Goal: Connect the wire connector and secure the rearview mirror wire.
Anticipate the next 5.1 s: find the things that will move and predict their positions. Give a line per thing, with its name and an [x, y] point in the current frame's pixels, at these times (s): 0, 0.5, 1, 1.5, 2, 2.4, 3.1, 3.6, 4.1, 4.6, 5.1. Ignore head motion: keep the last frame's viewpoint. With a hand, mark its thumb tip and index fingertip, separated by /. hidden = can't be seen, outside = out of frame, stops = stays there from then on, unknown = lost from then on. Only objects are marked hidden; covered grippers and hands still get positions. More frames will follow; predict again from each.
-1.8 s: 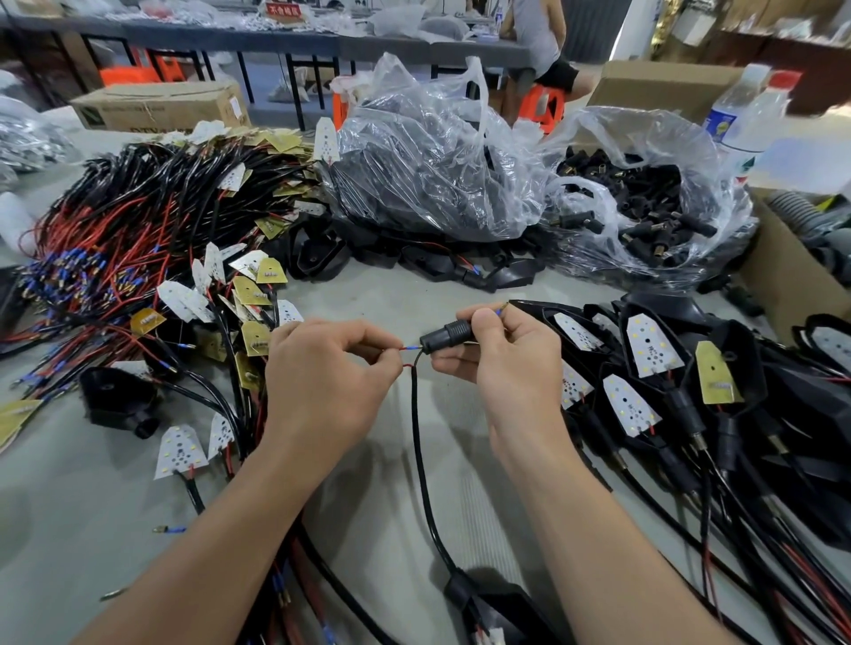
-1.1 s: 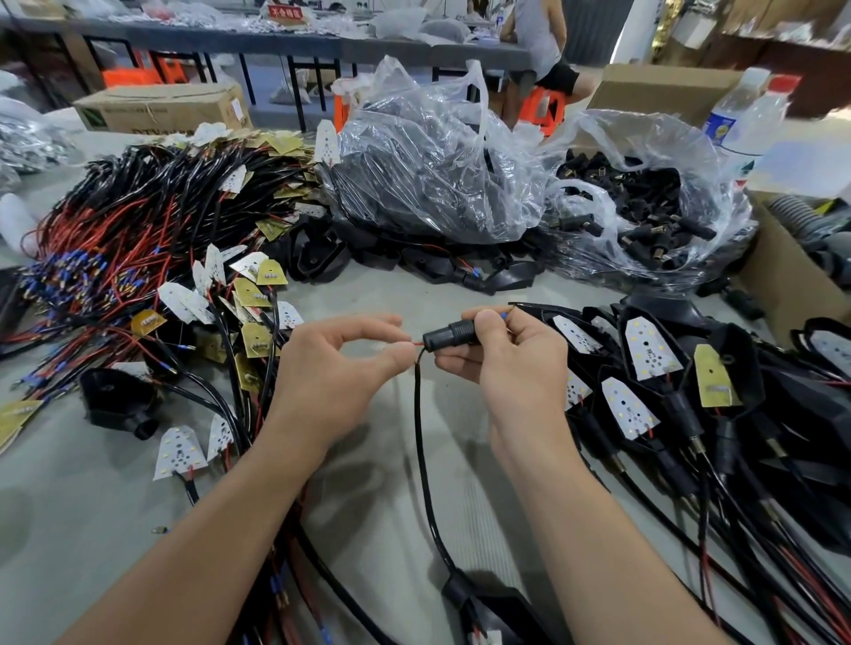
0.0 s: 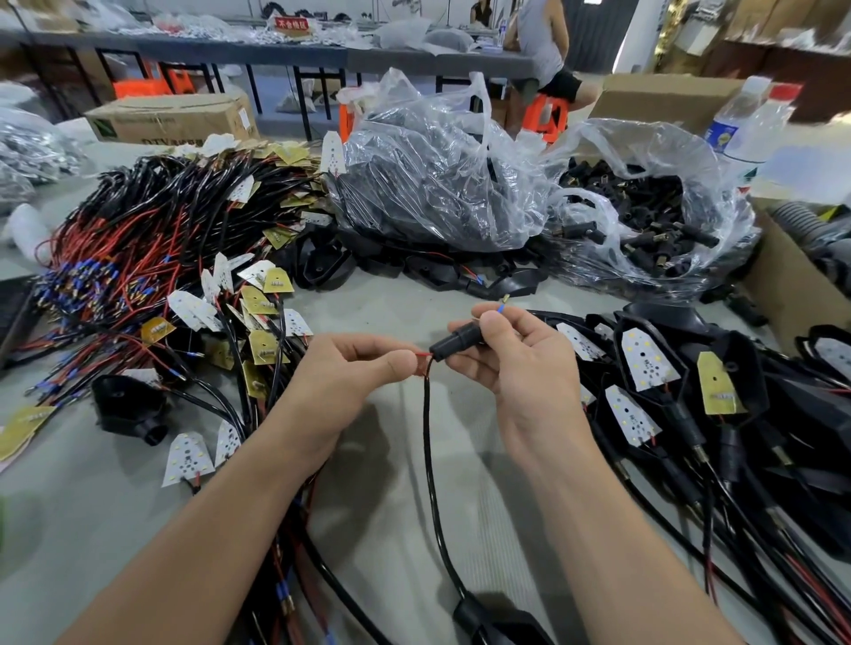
black mirror housing with LED board and cable: [499, 628] [419, 572] [452, 635] [459, 625] [445, 636] [458, 629] [393, 461] [414, 381] [412, 385] [405, 382] [408, 377]
black connector stem: [457, 340] [444, 355] [445, 358] [460, 366] [456, 363] [472, 389] [447, 342] [487, 328] [480, 344] [474, 348] [468, 347]
left hand: [420, 361]/[427, 358] [439, 387]/[437, 348] [450, 383]/[453, 374] [461, 384]/[454, 409] [448, 369]/[465, 402] [463, 414]/[459, 433] [435, 363]/[460, 376] [432, 379]/[450, 353] [422, 373]/[437, 365] [419, 367]/[424, 356] [418, 362]/[424, 350]
right hand: [483, 316]/[474, 315] [468, 325]/[458, 316] [457, 324]/[439, 327] [497, 302]/[473, 317] [488, 298]/[481, 331] [537, 290]/[529, 330] [458, 321]/[447, 324] [475, 337]/[476, 317] [470, 366]/[462, 339] [460, 367]/[457, 342] [462, 327]/[465, 349]

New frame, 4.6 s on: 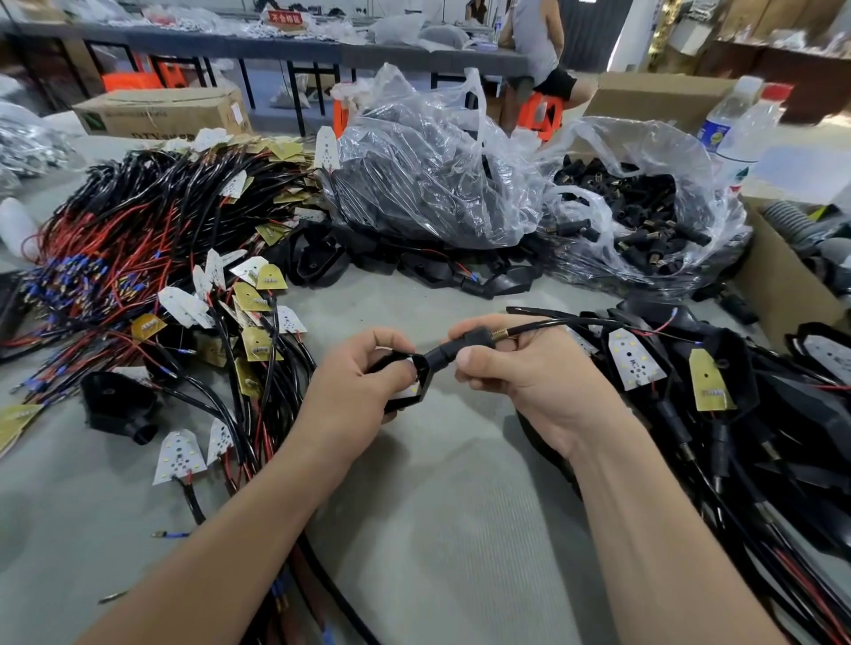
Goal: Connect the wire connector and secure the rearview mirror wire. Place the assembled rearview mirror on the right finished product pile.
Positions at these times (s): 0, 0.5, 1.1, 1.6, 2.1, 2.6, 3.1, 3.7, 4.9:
black mirror housing with LED board and cable: [399, 379] [402, 375] [396, 374] [428, 345] [437, 360] [408, 346] [545, 265] [652, 305] [652, 305]
black connector stem: [468, 344] [462, 344] [448, 339] [498, 317] [501, 314] [469, 308] [601, 289] [677, 329] [677, 329]
left hand: [413, 364]/[418, 353] [412, 359]/[418, 347] [405, 362]/[416, 346] [412, 361]/[434, 329] [424, 372]/[449, 346] [388, 352]/[406, 361] [525, 265]/[530, 263] [476, 344]/[504, 315] [274, 240]/[272, 218]
right hand: [454, 364]/[451, 338] [456, 324]/[459, 346] [428, 322]/[441, 374] [474, 295]/[476, 349] [472, 292]/[478, 338] [485, 312]/[481, 253] [718, 341]/[715, 355] [532, 371]/[515, 349] [446, 299]/[438, 300]

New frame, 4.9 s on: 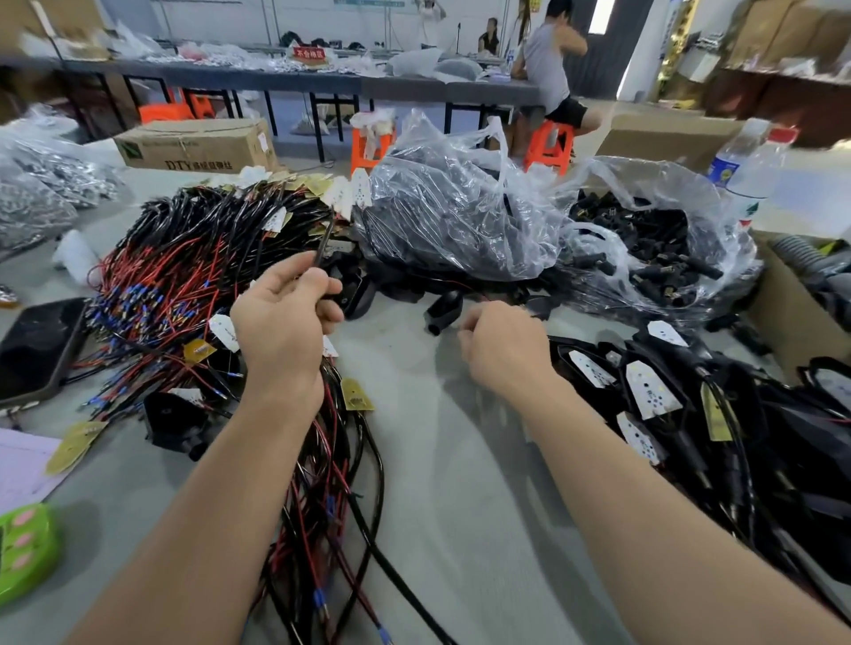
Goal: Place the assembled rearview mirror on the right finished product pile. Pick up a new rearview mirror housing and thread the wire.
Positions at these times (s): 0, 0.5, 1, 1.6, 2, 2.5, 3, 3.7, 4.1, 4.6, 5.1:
black mirror housing shell: [444, 311] [444, 311] [447, 305] [448, 377] [469, 390] [463, 380] [474, 358] [502, 347] [547, 330] [506, 364] [508, 390]
cable with LED board: [323, 246] [405, 323] [499, 349] [554, 324] [565, 338] [525, 349] [535, 344] [538, 329] [474, 344] [459, 409] [491, 476]
black connector stem: hidden hidden [468, 376] hidden hidden hidden hidden [487, 393] stops
left hand: [320, 277]/[320, 258] [402, 288]/[404, 268] [443, 310]/[431, 304] [416, 394]/[428, 366] [438, 400]/[454, 362] [450, 404]/[450, 371] [410, 402]/[432, 365] [376, 388]/[398, 362] [345, 385]/[373, 357] [395, 517]/[404, 549] [449, 389]/[468, 378]
right hand: [470, 329]/[463, 330] [415, 393]/[409, 429] [474, 379]/[470, 386] [508, 351]/[504, 360] [503, 363]/[507, 359] [457, 382]/[456, 372] [465, 392]/[474, 328] [518, 352]/[509, 333] [562, 333]/[546, 315] [527, 344]/[506, 346] [506, 359]/[488, 358]

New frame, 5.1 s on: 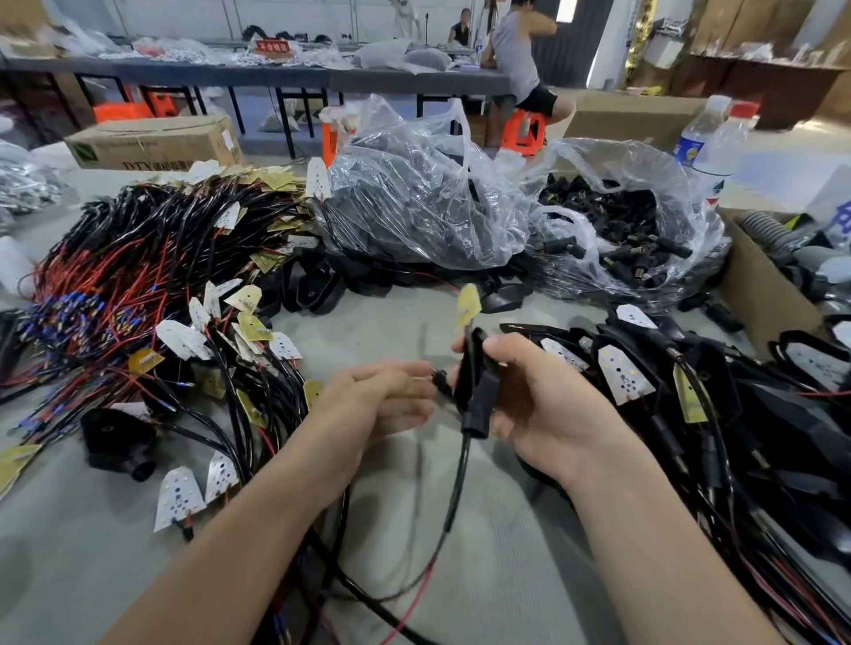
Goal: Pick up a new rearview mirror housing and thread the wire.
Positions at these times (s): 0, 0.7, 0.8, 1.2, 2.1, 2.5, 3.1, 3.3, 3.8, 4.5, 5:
black mirror housing shell: [476, 383] [441, 412] [433, 410] [438, 404] [432, 411] [429, 401] [534, 332] [562, 331] [489, 438] [481, 516] [495, 532]
cable with LED board: [460, 476] [472, 507] [462, 507] [489, 496] [462, 502] [449, 499] [466, 419] [450, 368] [407, 412] [420, 402] [440, 384]
left hand: [417, 386]/[435, 373] [387, 361]/[390, 336] [377, 348]/[380, 331] [413, 375]/[415, 351] [420, 379]/[422, 360] [416, 372]/[395, 320] [467, 450]/[473, 461] [425, 397]/[452, 397] [402, 358]/[383, 393] [418, 355]/[396, 383] [396, 349]/[409, 345]
right hand: [472, 350]/[453, 351] [444, 382]/[409, 378] [440, 385]/[402, 377] [430, 368]/[395, 372] [426, 372]/[397, 381] [408, 394]/[385, 364] [513, 328]/[515, 311] [537, 329]/[540, 305] [490, 447]/[445, 438] [405, 423]/[395, 446] [422, 415]/[414, 443]

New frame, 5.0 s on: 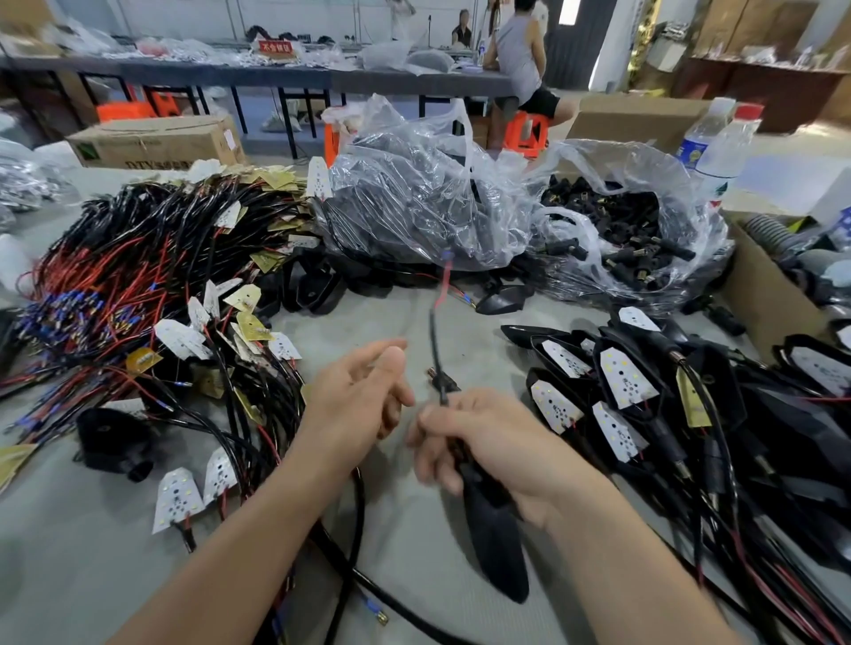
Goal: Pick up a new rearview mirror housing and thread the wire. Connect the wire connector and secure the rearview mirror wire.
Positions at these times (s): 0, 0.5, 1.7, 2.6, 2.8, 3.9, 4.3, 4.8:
black mirror housing shell: [495, 536] [502, 590] [517, 628] [515, 632] [520, 631] [563, 620] stops
cable with LED board: [440, 386] [433, 467] [393, 505] [444, 503] [448, 508] [537, 531] stops
black connector stem: [445, 382] [445, 382] [433, 409] hidden hidden [381, 353] [383, 353] [399, 370]
left hand: [396, 350]/[409, 346] [403, 375]/[412, 371] [413, 379]/[420, 372] [431, 391]/[445, 375] [433, 392]/[457, 376] [378, 364]/[389, 340] [381, 352]/[389, 343] [396, 364]/[406, 356]
right hand: [421, 416]/[414, 445] [403, 435]/[405, 455] [456, 400]/[435, 398] [436, 382]/[428, 377] [443, 385]/[442, 375] [449, 373]/[449, 374] [449, 382]/[446, 382] [440, 391]/[437, 388]

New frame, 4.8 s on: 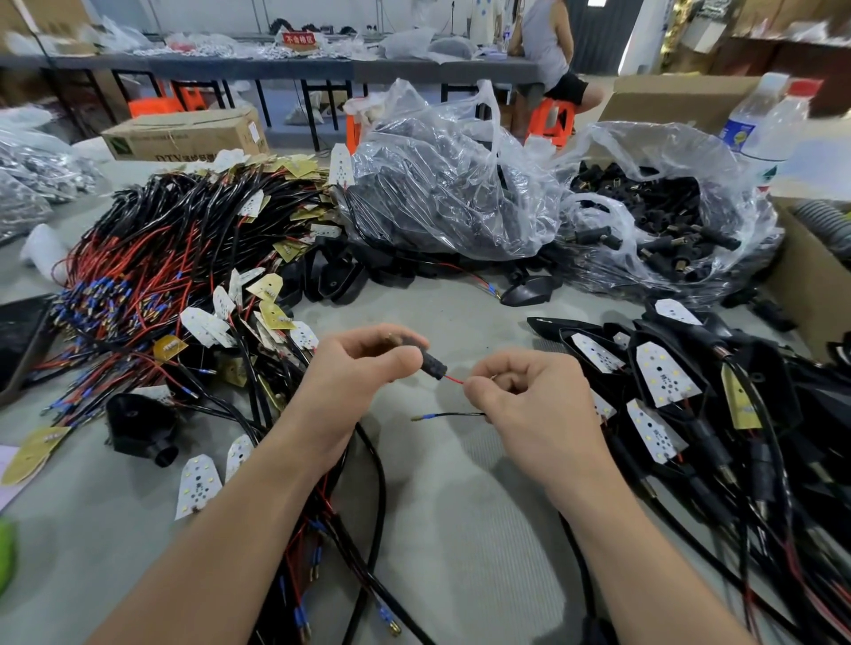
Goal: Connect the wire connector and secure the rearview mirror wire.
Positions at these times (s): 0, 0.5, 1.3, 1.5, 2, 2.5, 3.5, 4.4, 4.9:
black mirror housing shell: [598, 632] [590, 641] [587, 644] [579, 644] outside [551, 630] [550, 625] stops
cable with LED board: [572, 540] [558, 543] [542, 536] [511, 512] [488, 515] [452, 503] [472, 495] [473, 491] [472, 502]
black connector stem: [427, 362] [461, 385] [441, 376] [440, 387] [442, 382] [407, 359] [412, 358] [420, 355] [430, 359]
left hand: [420, 356]/[431, 347] [454, 370]/[467, 363] [422, 328]/[443, 344] [405, 324]/[437, 351] [423, 348]/[429, 348] [381, 331]/[384, 334] [385, 329]/[388, 332] [388, 333]/[391, 331] [401, 334]/[402, 334]
right hand: [466, 385]/[463, 382] [460, 357]/[448, 366] [448, 393]/[448, 379] [454, 384]/[451, 384] [458, 385]/[469, 381] [462, 382]/[490, 418] [455, 386]/[486, 422] [463, 369]/[463, 406] [460, 358]/[462, 383]

